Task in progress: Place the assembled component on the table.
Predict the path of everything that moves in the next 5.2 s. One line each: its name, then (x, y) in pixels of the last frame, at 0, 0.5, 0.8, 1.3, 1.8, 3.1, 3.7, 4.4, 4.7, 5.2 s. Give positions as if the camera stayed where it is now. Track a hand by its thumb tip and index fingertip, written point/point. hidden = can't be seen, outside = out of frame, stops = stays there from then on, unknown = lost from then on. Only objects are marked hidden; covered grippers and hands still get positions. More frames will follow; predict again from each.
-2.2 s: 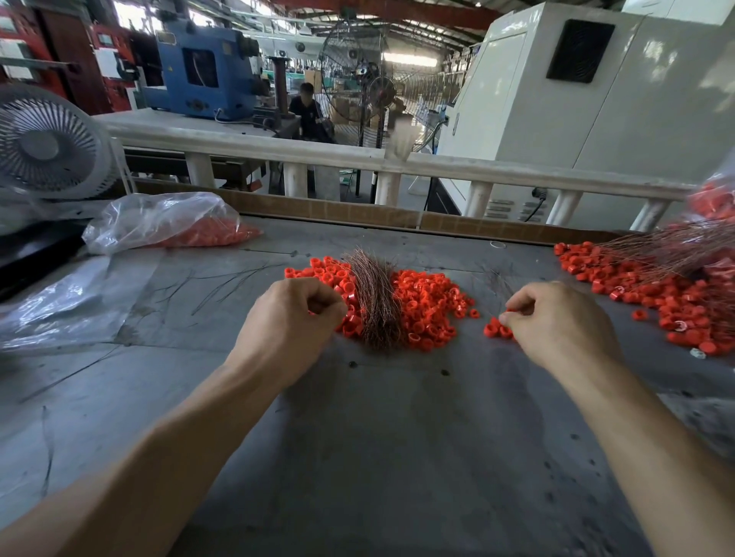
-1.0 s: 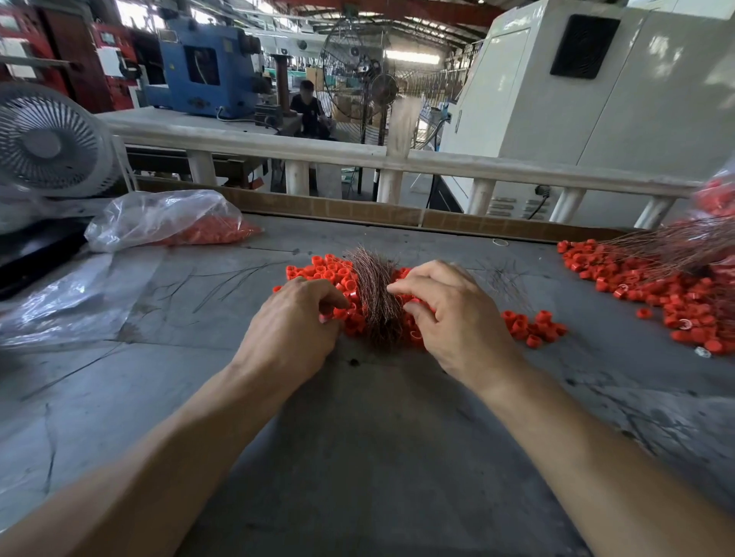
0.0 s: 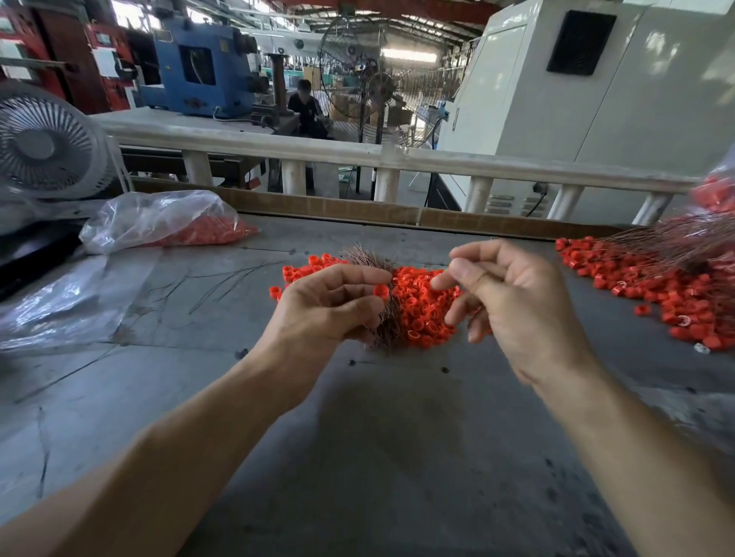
thin copper wire: (450, 292) (401, 292) hidden hidden hidden (427, 329) hidden hidden hidden hidden
left hand: (379, 308)/(386, 284) (386, 309)/(390, 286) (391, 315)/(383, 291) (384, 313)/(393, 291) (384, 314)/(392, 290) (381, 302)/(391, 289) (378, 292)/(385, 283) (381, 297)/(386, 290) (382, 298)/(387, 291) (386, 302)/(391, 293)
right hand: (456, 265)/(452, 260) (410, 295)/(406, 302) (401, 303)/(398, 312) (405, 300)/(403, 313) (400, 306)/(400, 318) (414, 302)/(396, 289) (431, 297)/(426, 291) (417, 335)/(429, 338) (426, 298)/(431, 300) (401, 299)/(400, 297)

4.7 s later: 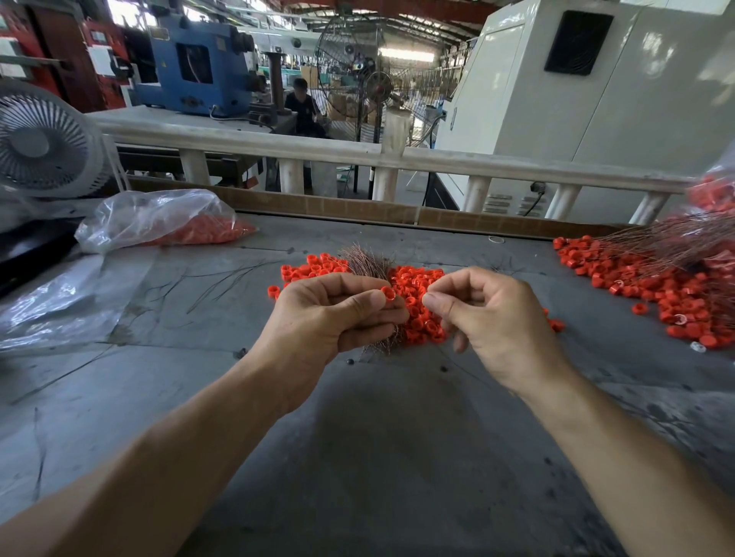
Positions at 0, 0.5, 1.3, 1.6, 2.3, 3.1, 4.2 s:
right hand: (426, 297)/(431, 299) (401, 298)/(400, 296) (402, 297)/(400, 293) (399, 300)/(399, 295) (403, 297)/(404, 297) (409, 300)/(406, 296) (398, 299)/(397, 286)

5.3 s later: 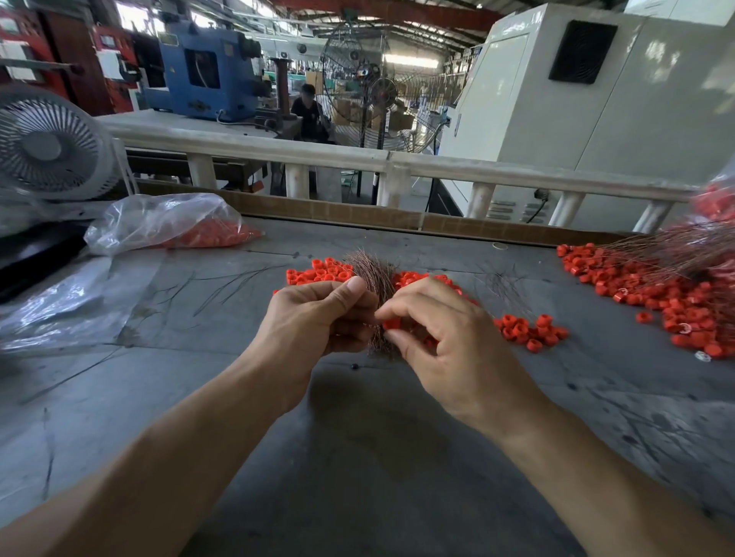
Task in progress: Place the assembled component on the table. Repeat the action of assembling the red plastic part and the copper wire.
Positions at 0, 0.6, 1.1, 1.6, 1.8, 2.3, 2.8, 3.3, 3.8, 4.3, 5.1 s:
thin copper wire: hidden hidden hidden hidden hidden (440, 315) (518, 295) (458, 349) (448, 317) hidden hidden
left hand: (357, 282)/(371, 304) (355, 290)/(362, 306) (351, 299)/(353, 312) (394, 331)/(371, 326) (392, 323)/(378, 322) (366, 272)/(360, 290) (338, 322)/(321, 318) (340, 320)/(339, 320) (377, 314)/(378, 293) (388, 313)/(394, 286) (386, 314)/(389, 297)
right hand: (389, 331)/(380, 319) (518, 297)/(521, 295) (520, 299)/(520, 307) (402, 326)/(399, 312) (399, 326)/(394, 309) (417, 295)/(410, 293) (537, 246)/(527, 236) (478, 274)/(472, 263) (435, 290)/(427, 286) (414, 301)/(405, 301) (410, 307)/(404, 310)

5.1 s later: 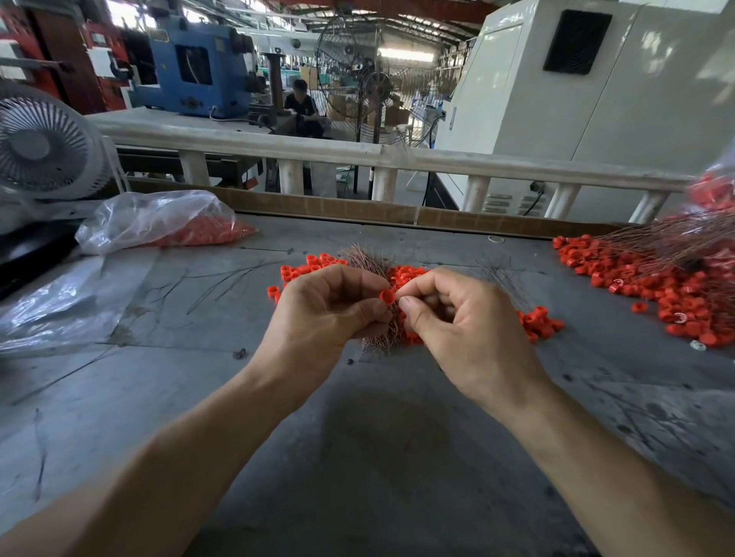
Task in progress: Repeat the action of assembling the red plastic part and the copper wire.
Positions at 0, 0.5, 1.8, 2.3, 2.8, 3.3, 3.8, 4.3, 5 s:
red plastic cap: (387, 296) (383, 292) (391, 290) (386, 285) (377, 284) (381, 288) (384, 291) (383, 290) (391, 295)
left hand: (380, 308)/(383, 291) (378, 304)/(376, 289) (380, 297)/(393, 280) (374, 292)/(391, 279) (368, 289)/(378, 280) (373, 292)/(382, 285) (378, 294)/(385, 287) (376, 294)/(384, 287) (384, 301)/(393, 291)
right hand: (404, 300)/(397, 304) (398, 303)/(392, 305) (406, 297)/(402, 302) (414, 296)/(396, 284) (448, 293)/(445, 294) (433, 329)/(443, 332) (427, 296)/(422, 290) (409, 299)/(399, 294) (405, 296)/(400, 292)

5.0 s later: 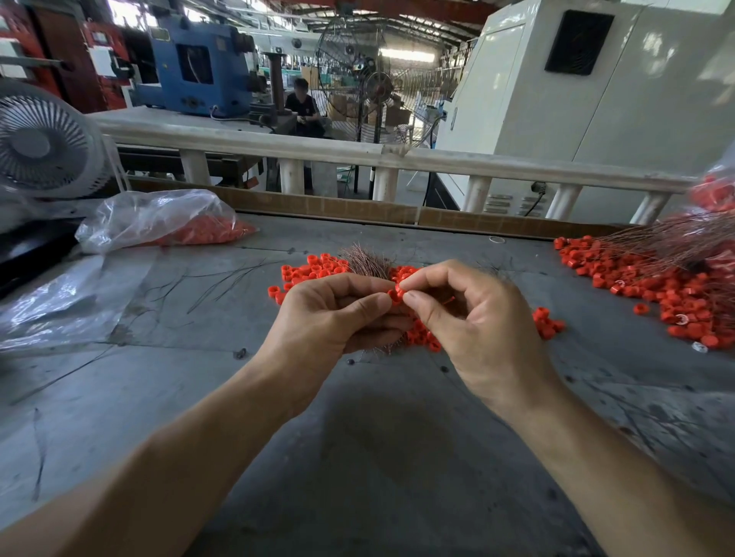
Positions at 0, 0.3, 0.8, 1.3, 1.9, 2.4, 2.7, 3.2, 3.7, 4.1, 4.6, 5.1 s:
red plastic cap: (394, 295) (394, 296) (394, 294) (394, 297) (404, 296) (396, 295) (393, 293) (390, 302) (382, 313) (379, 322) (479, 284) hidden
thin copper wire: hidden hidden hidden hidden hidden (368, 334) (367, 330) (372, 312) (369, 305) (355, 291) hidden hidden
left hand: (386, 301)/(396, 291) (389, 302)/(398, 293) (388, 299)/(395, 292) (387, 301)/(402, 300) (389, 298)/(406, 305) (387, 299)/(396, 302) (380, 293)/(394, 297) (373, 283)/(384, 290) (370, 284)/(371, 286) (341, 271)/(340, 271) (333, 278)/(346, 280) (344, 298)/(355, 296)
right hand: (407, 297)/(403, 292) (403, 301)/(398, 297) (404, 298)/(398, 293) (396, 307)/(395, 295) (407, 297)/(412, 301) (397, 302)/(399, 289) (392, 304)/(400, 288) (389, 310)/(383, 283) (384, 319)/(376, 302) (382, 328)/(370, 315) (475, 288)/(469, 277) (524, 309)/(519, 300)

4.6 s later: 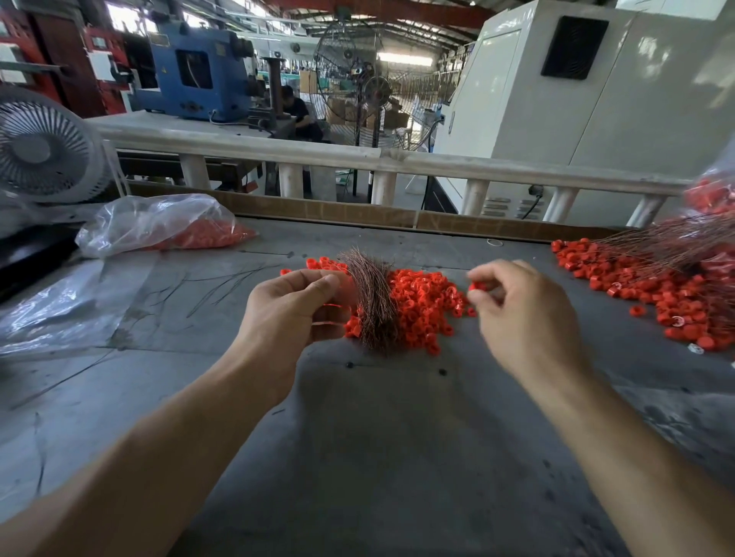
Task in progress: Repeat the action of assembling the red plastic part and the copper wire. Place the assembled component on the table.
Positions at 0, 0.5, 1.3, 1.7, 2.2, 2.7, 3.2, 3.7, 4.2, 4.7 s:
thin copper wire: hidden hidden hidden hidden hidden (465, 332) (444, 362) (438, 374) (434, 362) (395, 305)
left hand: (332, 282)/(345, 284) (343, 302)/(353, 300) (383, 323)/(374, 314) (392, 309)/(385, 313) (395, 313)/(391, 310) (324, 295)/(340, 291) (296, 301)/(320, 279) (286, 301)/(298, 287) (331, 299)/(333, 288) (374, 311)/(376, 291)
right hand: (472, 292)/(467, 280) (521, 312)/(516, 303) (393, 323)/(391, 301) (389, 322)/(383, 308) (432, 272)/(421, 271) (487, 263)/(472, 255) (436, 304)/(423, 304) (425, 310)/(412, 311) (420, 311)/(406, 308) (401, 305)/(398, 306)

